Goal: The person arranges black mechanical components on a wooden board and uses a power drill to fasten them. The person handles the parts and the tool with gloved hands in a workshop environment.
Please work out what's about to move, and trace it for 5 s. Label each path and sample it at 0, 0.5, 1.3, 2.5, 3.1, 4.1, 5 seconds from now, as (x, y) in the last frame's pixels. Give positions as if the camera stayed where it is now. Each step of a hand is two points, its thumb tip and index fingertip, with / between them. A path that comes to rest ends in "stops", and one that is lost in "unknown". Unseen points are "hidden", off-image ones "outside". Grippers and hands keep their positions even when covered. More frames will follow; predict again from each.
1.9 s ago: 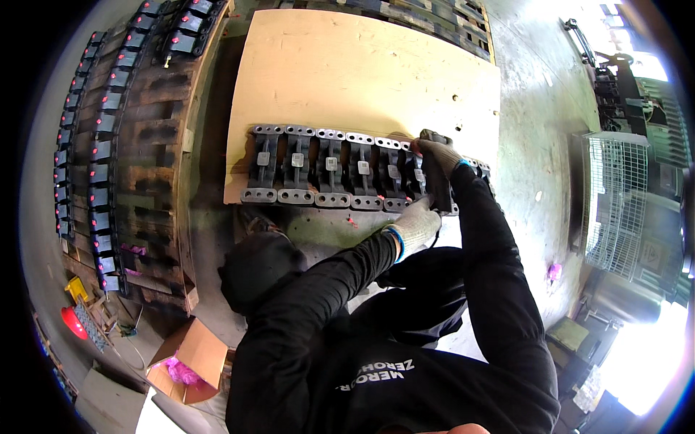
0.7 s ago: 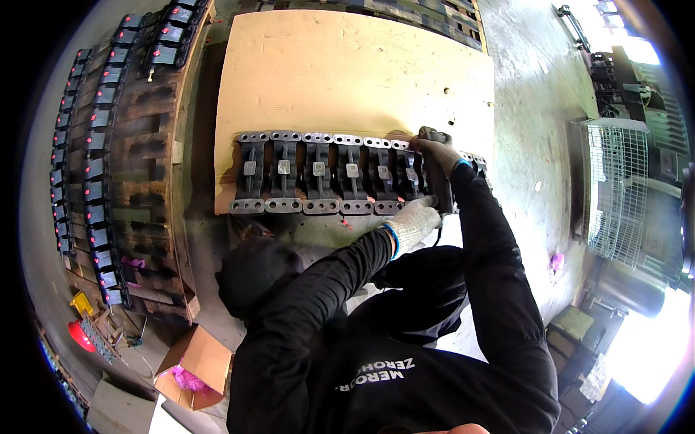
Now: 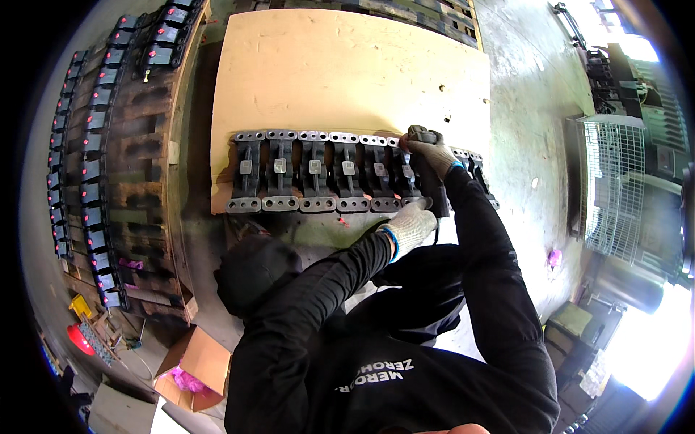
black corded power tool: (429, 171) (444, 171) (444, 173) (440, 172) (445, 172) (480, 221) (471, 170)
left hand: (438, 223)/(439, 218) (441, 224)/(445, 210) (426, 225)/(434, 209) (426, 227)/(436, 208) (431, 211)/(439, 200) (447, 251)/(445, 232) (470, 212)/(463, 189)
right hand: (409, 144)/(430, 135) (427, 142)/(430, 147) (426, 146)/(443, 144) (423, 145)/(437, 141) (429, 148)/(427, 152) (500, 187)/(499, 176) (463, 136)/(464, 136)

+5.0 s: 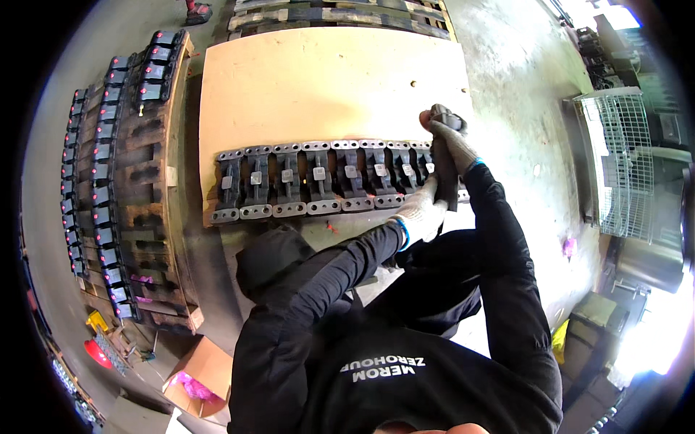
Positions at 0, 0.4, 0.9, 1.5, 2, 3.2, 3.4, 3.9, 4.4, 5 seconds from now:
black corded power tool: (444, 158) (434, 171) stops
left hand: (444, 202)/(437, 179) (440, 206)/(438, 203) (436, 203)/(436, 202) (439, 207)/(442, 213) (442, 208)/(444, 211) (445, 204)/(448, 202) (444, 203)/(445, 202) (435, 196)/(440, 210) (435, 192)/(444, 202) (441, 202)/(446, 207)
right hand: (431, 126)/(437, 126) (410, 145)/(430, 136) stops

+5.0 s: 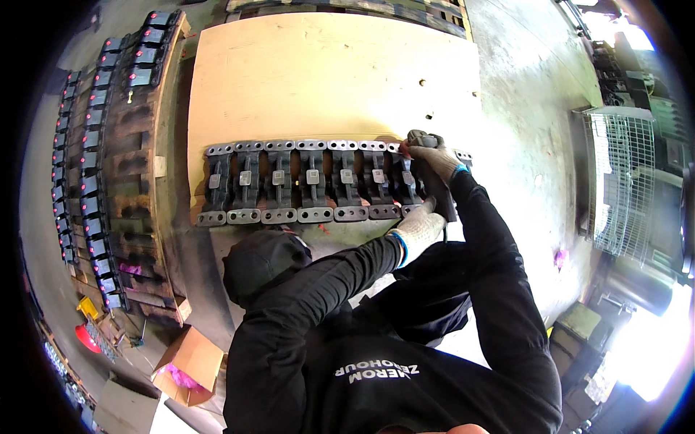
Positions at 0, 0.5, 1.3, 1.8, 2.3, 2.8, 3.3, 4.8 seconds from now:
black corded power tool: (434, 177) (445, 179) (440, 175) (445, 176) (440, 176) (446, 178) (453, 176) (456, 180)
left hand: (440, 215)/(444, 219) (441, 226)/(444, 225) (441, 218)/(447, 212) (450, 216)/(455, 205) (437, 222)/(440, 223) (449, 226)/(456, 225) (451, 226)/(455, 216) (444, 221)/(446, 207)
right hand: (410, 151)/(432, 140) (425, 152)/(446, 146) (419, 147)/(441, 141) (426, 149)/(440, 148) (420, 148)/(440, 145) (430, 152)/(450, 146) (435, 149)/(451, 148) (441, 151)/(444, 156)

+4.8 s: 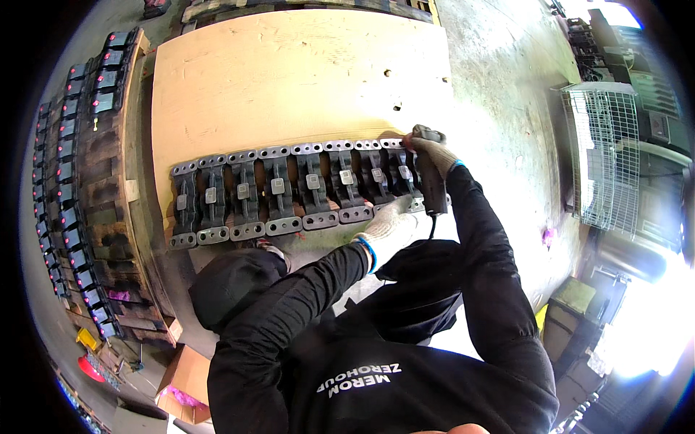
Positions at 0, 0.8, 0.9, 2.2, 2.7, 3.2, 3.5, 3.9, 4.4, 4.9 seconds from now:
right hand: (412, 142)/(416, 146) (412, 141)/(421, 139) (420, 143)/(425, 140) (408, 144)/(428, 136) (410, 146)/(430, 136) (406, 143)/(425, 136) (399, 141)/(423, 134) (418, 141)/(422, 145) (423, 143)/(431, 145) (422, 140)/(435, 139)

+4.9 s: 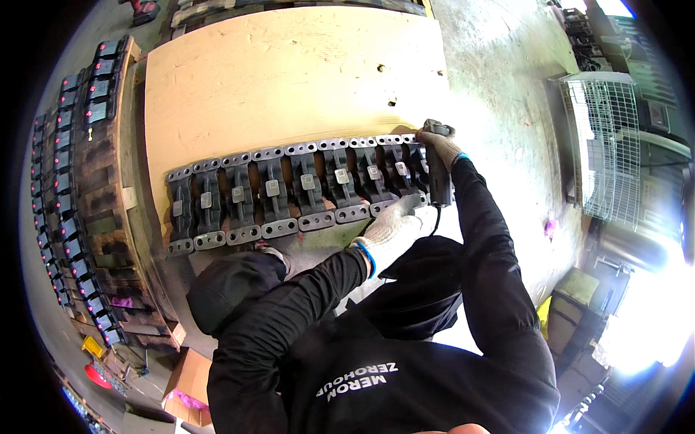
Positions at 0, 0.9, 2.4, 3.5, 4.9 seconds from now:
right hand: (418, 135)/(431, 133) (411, 134)/(415, 139) (426, 135)/(426, 139) (423, 133)/(429, 135) (412, 139)/(431, 131)

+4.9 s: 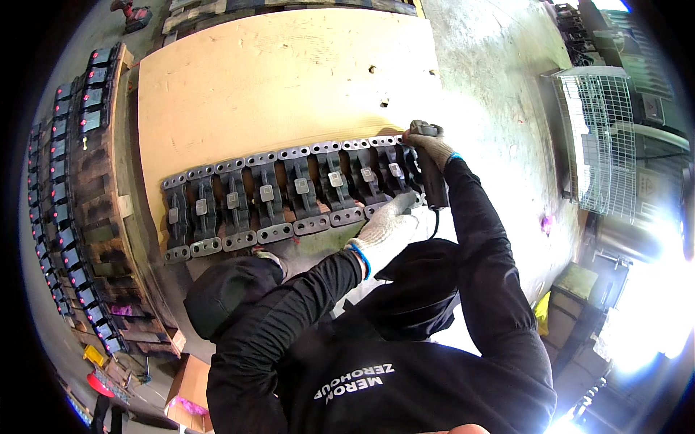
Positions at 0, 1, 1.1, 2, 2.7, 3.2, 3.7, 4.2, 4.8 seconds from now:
black corded power tool: (430, 165) (448, 170) (443, 168) (443, 161) (449, 163) (451, 160) (445, 164) (449, 140) hidden
left hand: (411, 219)/(413, 199) (406, 216)/(407, 201) (404, 216)/(405, 200) (404, 216)/(405, 201) (404, 216)/(404, 199) (405, 215)/(408, 196) (403, 203)/(410, 198) (400, 209)/(399, 197) (394, 189)/(392, 180)
right hand: (403, 139)/(421, 130) (433, 137)/(431, 144) (430, 136)/(428, 143) (427, 131)/(430, 138) (432, 133)/(435, 141) (434, 131)/(433, 138) (436, 133)/(428, 133) (442, 132)/(439, 127) (401, 127)/(401, 128)

